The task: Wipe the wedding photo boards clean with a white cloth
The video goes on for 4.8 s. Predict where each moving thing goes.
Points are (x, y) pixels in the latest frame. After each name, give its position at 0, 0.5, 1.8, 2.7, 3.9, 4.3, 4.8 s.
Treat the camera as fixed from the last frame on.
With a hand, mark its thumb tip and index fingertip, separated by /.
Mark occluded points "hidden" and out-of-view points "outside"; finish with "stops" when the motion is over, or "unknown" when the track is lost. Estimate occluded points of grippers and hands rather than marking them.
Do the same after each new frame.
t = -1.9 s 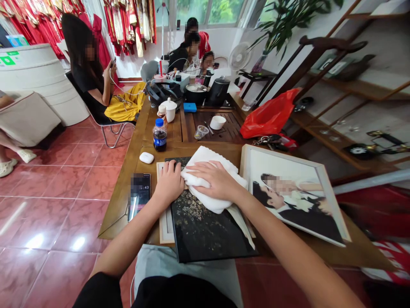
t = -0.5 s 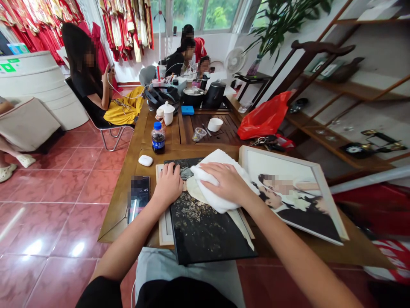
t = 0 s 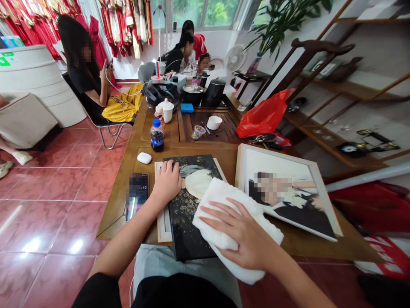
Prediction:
white cloth: (234, 229) (207, 232) (214, 225) (210, 217) (219, 190) (213, 196) (216, 184)
right hand: (219, 243)/(198, 219) (197, 264)/(171, 234) (197, 240)/(179, 215) (190, 232)/(176, 209) (201, 193)/(193, 179) (197, 206)/(183, 190) (194, 186)/(189, 174)

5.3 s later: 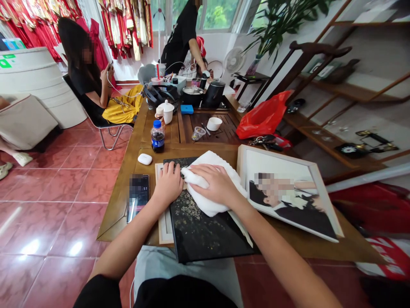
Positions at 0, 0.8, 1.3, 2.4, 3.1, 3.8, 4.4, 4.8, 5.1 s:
white cloth: (213, 182) (208, 175) (208, 174) (223, 191) (226, 205) (223, 214) (211, 230) (233, 226) (211, 242)
right hand: (191, 183)/(187, 172) (187, 174)/(185, 165) (189, 176)/(185, 165) (201, 190)/(197, 176) (203, 203)/(198, 187) (199, 217)/(191, 197) (199, 256)/(179, 228) (207, 226)/(201, 205) (197, 272)/(176, 239)

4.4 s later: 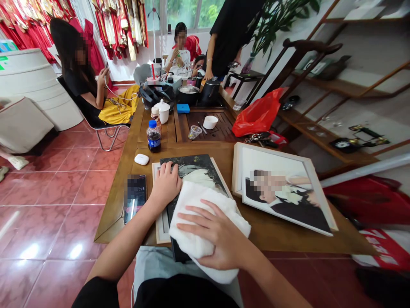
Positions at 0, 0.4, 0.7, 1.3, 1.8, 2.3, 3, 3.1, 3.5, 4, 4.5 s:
white cloth: (208, 228) (229, 224) (208, 240) (229, 237) (241, 241) (238, 243) (230, 243) (235, 237) (219, 241) (221, 230) (214, 229)
right hand: (196, 255)/(176, 228) (204, 224)/(197, 203) (195, 270)/(173, 238) (203, 246)/(193, 219) (213, 243)/(207, 216) (216, 259)/(206, 227) (209, 257)/(194, 227) (208, 241)/(199, 215) (206, 267)/(182, 235) (196, 229)/(188, 207) (192, 236)/(180, 212)

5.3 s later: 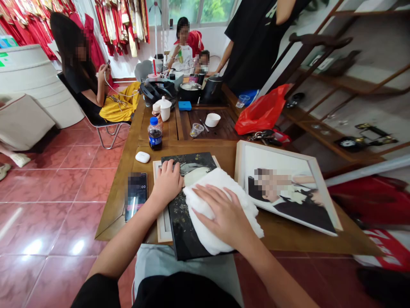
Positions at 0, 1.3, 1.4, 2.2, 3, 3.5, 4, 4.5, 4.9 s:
white cloth: (221, 210) (218, 188) (219, 188) (210, 181) (208, 176) (205, 170) (203, 166) (204, 163) (251, 153)
right hand: (196, 210)/(191, 192) (197, 187)/(194, 175) (197, 184)/(196, 172) (189, 183)/(185, 170) (188, 179)/(184, 168) (185, 170)/(182, 160) (181, 166)/(181, 156) (182, 158)/(182, 154) (285, 144)/(267, 137)

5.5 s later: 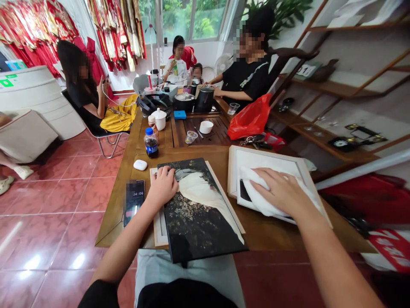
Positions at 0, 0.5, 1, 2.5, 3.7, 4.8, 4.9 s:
left hand: (174, 179)/(175, 173) (180, 162)/(178, 161) (180, 161)/(178, 162) (145, 229)/(162, 231) (211, 249)/(212, 253) (184, 179)/(183, 170) (183, 181)/(183, 172)
right hand: (253, 181)/(248, 170) (248, 252)/(238, 264) (230, 243)/(221, 263) (241, 175)/(234, 162) (191, 165)/(186, 159) (248, 187)/(257, 172) (252, 185)/(258, 172)

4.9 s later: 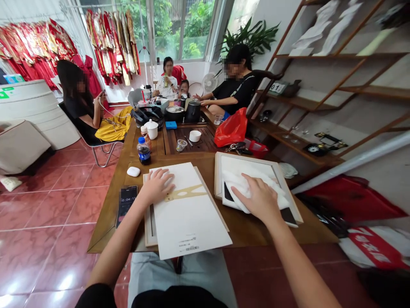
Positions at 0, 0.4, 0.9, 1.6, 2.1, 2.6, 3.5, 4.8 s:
white cloth: (254, 186) (252, 184) (193, 213) (190, 222) (189, 224) (192, 215) (188, 222) (203, 217)
right hand: (235, 187)/(240, 175) (254, 184)/(255, 173) (190, 236)/(180, 211) (192, 253)/(173, 228) (190, 259)/(170, 232) (181, 239)/(171, 217) (188, 254)/(171, 230) (198, 248)/(185, 224)

